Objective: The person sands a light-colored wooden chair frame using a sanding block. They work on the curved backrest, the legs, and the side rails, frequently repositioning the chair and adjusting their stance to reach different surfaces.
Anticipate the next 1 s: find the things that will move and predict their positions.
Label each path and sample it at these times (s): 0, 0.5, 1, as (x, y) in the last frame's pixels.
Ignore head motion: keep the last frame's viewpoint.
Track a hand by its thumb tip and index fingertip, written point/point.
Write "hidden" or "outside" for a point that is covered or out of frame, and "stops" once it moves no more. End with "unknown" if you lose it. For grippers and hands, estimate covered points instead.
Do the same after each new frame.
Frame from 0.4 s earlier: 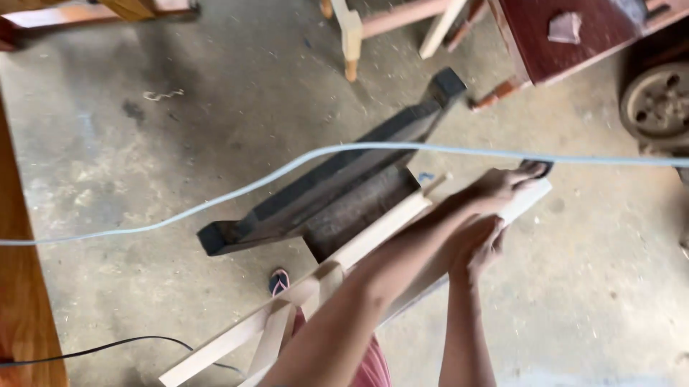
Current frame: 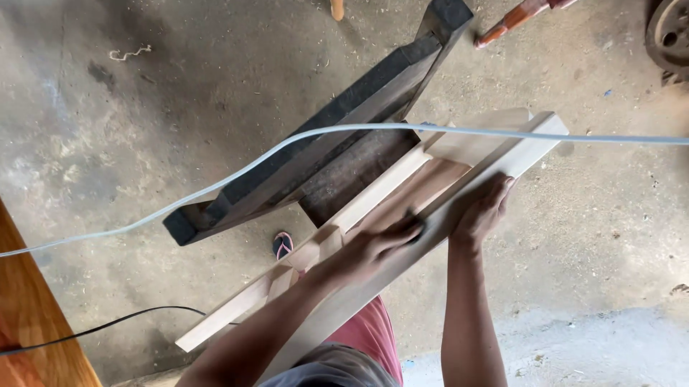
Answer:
dark sanding block: (410, 226) (416, 226) (428, 191)
left hand: (408, 243)/(430, 225) (408, 236)/(432, 210) (417, 221)/(439, 199)

